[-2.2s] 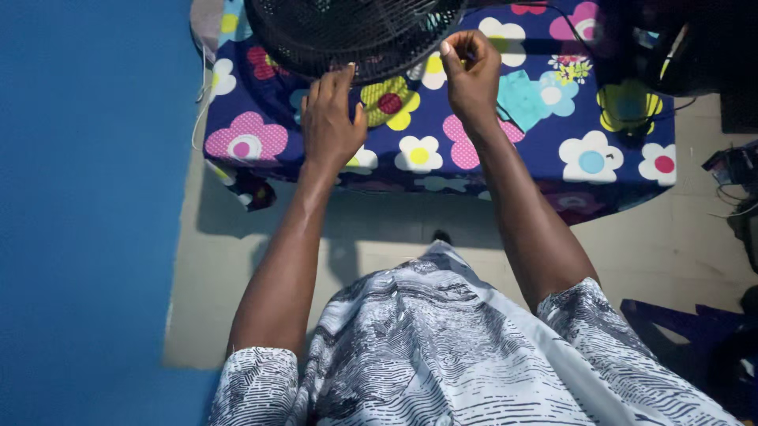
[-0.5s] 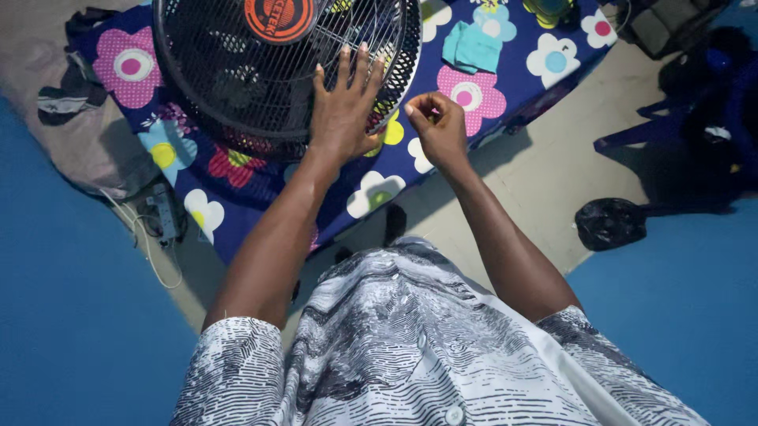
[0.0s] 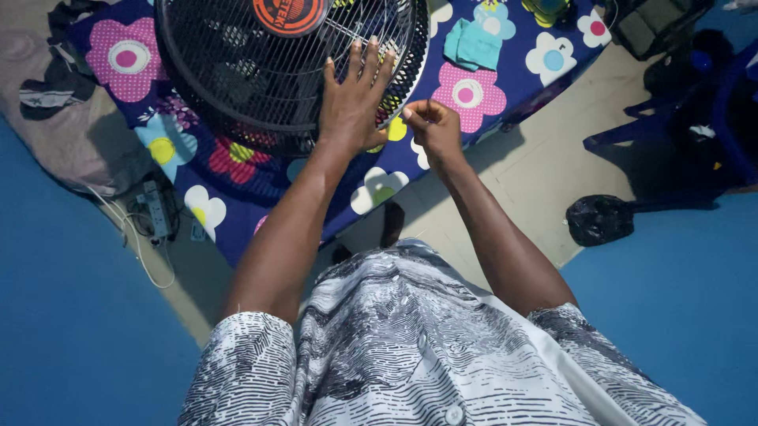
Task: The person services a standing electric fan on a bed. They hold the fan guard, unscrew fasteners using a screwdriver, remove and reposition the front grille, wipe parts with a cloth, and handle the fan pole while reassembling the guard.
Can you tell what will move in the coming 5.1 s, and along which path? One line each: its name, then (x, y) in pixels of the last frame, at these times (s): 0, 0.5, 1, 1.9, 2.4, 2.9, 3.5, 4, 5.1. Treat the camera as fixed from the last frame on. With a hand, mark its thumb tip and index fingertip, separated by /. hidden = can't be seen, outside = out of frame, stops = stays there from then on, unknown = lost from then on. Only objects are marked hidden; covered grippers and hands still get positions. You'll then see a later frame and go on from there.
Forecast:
small yellow-handled screwdriver: hidden hidden hidden hidden hidden hidden hidden (411, 142) (393, 139)
left hand: (383, 134)/(389, 51) (376, 139)/(383, 53) (374, 139)/(384, 53) (374, 132)/(384, 50) (367, 142)/(375, 62) (362, 147)/(369, 62) (362, 141)/(369, 58) (356, 150)/(366, 63) (341, 171)/(347, 86)
right hand: (404, 111)/(406, 112) (393, 116)/(393, 116) (392, 114)/(394, 116) (388, 113)/(391, 117) (379, 123)/(384, 126) (375, 124)/(386, 127) (376, 123)/(386, 125) (418, 115)/(405, 118) (386, 139)/(389, 134)

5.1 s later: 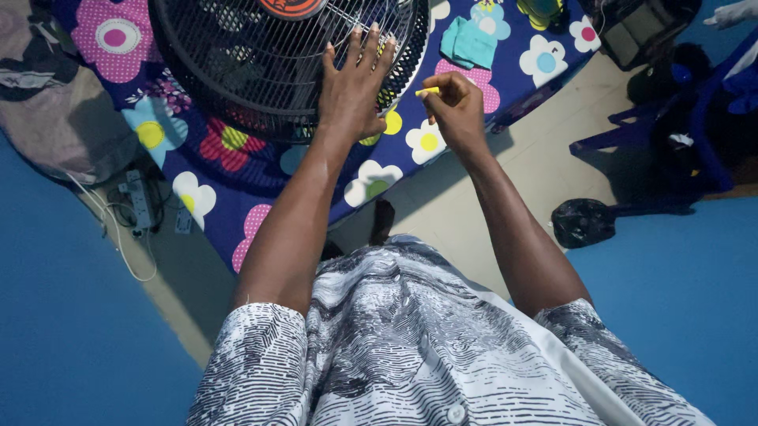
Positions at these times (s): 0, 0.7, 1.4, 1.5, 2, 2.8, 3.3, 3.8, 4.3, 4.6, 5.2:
small yellow-handled screwdriver: (428, 91) (415, 92) (414, 92) (414, 91) (411, 93) (413, 88) (403, 98) (394, 106) (394, 103) hidden hidden
left hand: (377, 123)/(392, 40) (378, 124)/(393, 42) (381, 124)/(396, 42) (381, 123)/(397, 42) (379, 124)/(395, 42) (381, 121)/(397, 40) (366, 116)/(393, 46) (363, 123)/(391, 54) (371, 125)/(390, 53) (368, 120)/(392, 52) (365, 110)/(394, 51)
right hand: (422, 91)/(424, 87) (415, 91)/(413, 89) (415, 91)/(414, 87) (414, 91)/(414, 87) (413, 94)/(411, 90) (414, 97)/(411, 88) (406, 107)/(399, 99) (404, 113)/(394, 109) (402, 109)/(395, 105) (400, 106)/(396, 102) (399, 101)/(396, 99)

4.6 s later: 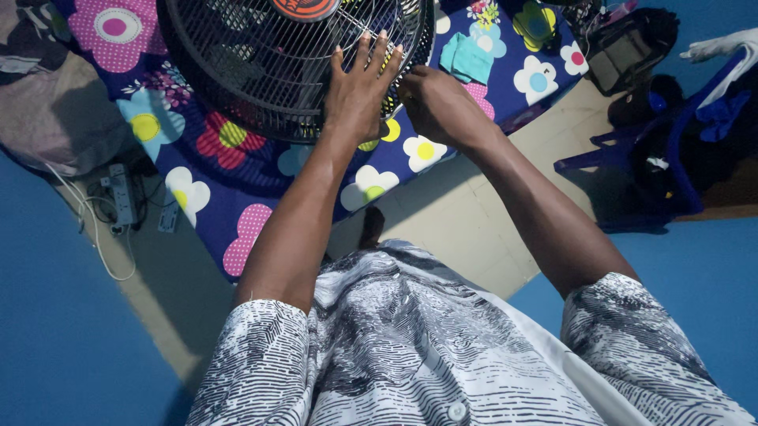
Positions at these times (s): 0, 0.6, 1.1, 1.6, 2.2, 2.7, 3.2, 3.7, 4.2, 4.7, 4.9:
left hand: (371, 116)/(400, 45) (369, 105)/(402, 45) (373, 95)/(404, 40) (372, 96)/(400, 41) (365, 113)/(396, 39) (362, 116)/(392, 48) (362, 120)/(386, 42) (367, 121)/(390, 41) (393, 124)/(410, 40) (419, 129)/(433, 41) (424, 135)/(440, 40)
right hand: (407, 99)/(403, 95) (406, 95)/(402, 93) (402, 93)/(400, 87) (392, 90)/(401, 86) (411, 94)/(405, 94) (395, 89)/(402, 90) (396, 94)/(384, 60) (392, 105)/(382, 75) (406, 103)/(405, 74) (438, 92)/(452, 90) (458, 107)/(451, 79)

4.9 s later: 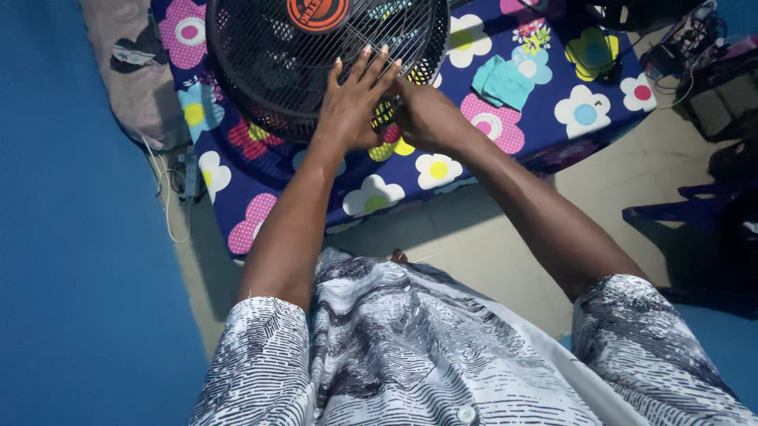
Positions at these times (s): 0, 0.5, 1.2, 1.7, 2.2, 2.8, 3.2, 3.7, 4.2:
small yellow-handled screwdriver: hidden hidden hidden (323, 80) hidden hidden hidden hidden (334, 96)
left hand: (388, 135)/(398, 62) (368, 118)/(376, 56) (327, 123)/(340, 48) (322, 121)/(343, 47) (325, 126)/(342, 44) (330, 119)/(348, 44) (327, 127)/(344, 49) stops
right hand: (398, 112)/(395, 91) (365, 110)/(377, 95) (327, 90)/(339, 95) (318, 84)/(335, 93) (340, 97)/(341, 80) (327, 94)/(342, 86) (335, 100)/(348, 105) (332, 90)/(342, 90) (330, 99)/(348, 115)

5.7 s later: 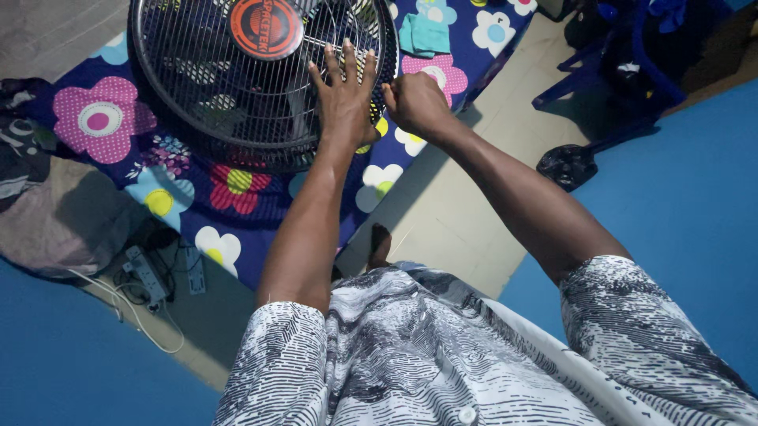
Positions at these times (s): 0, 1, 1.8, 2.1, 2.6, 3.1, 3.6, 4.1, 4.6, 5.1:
small yellow-handled screwdriver: hidden (524, 40) (601, 24) (607, 9) outside outside outside outside outside outside
small dark screw: hidden hidden hidden hidden (510, 12) (510, 12) (510, 12) (510, 12) (509, 10) outside
left hand: (368, 131)/(368, 50) (441, 106)/(441, 24) (532, 55)/outside (570, 33)/outside outside outside outside outside outside outside
right hand: (382, 88)/(395, 102) (520, 37)/(521, 46) (603, 23)/(602, 29) (618, 3)/(610, 23) outside outside outside outside outside outside

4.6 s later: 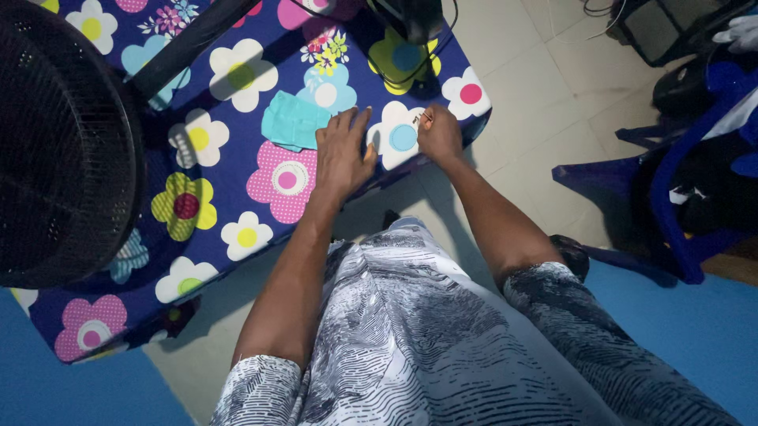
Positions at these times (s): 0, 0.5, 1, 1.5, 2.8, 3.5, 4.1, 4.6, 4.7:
small yellow-handled screwdriver: (422, 131) (421, 127) (364, 134) (196, 206) outside outside outside outside outside
small dark screw: (417, 120) (410, 114) (342, 130) (252, 152) outside hidden hidden hidden hidden
left hand: (371, 149)/(366, 107) (364, 161)/(362, 130) (312, 155)/(309, 136) (140, 234)/(136, 232) outside outside outside outside outside
right hand: (424, 120)/(426, 120) (407, 125)/(413, 124) (343, 132)/(350, 131) (169, 211)/(183, 209) outside outside outside outside outside

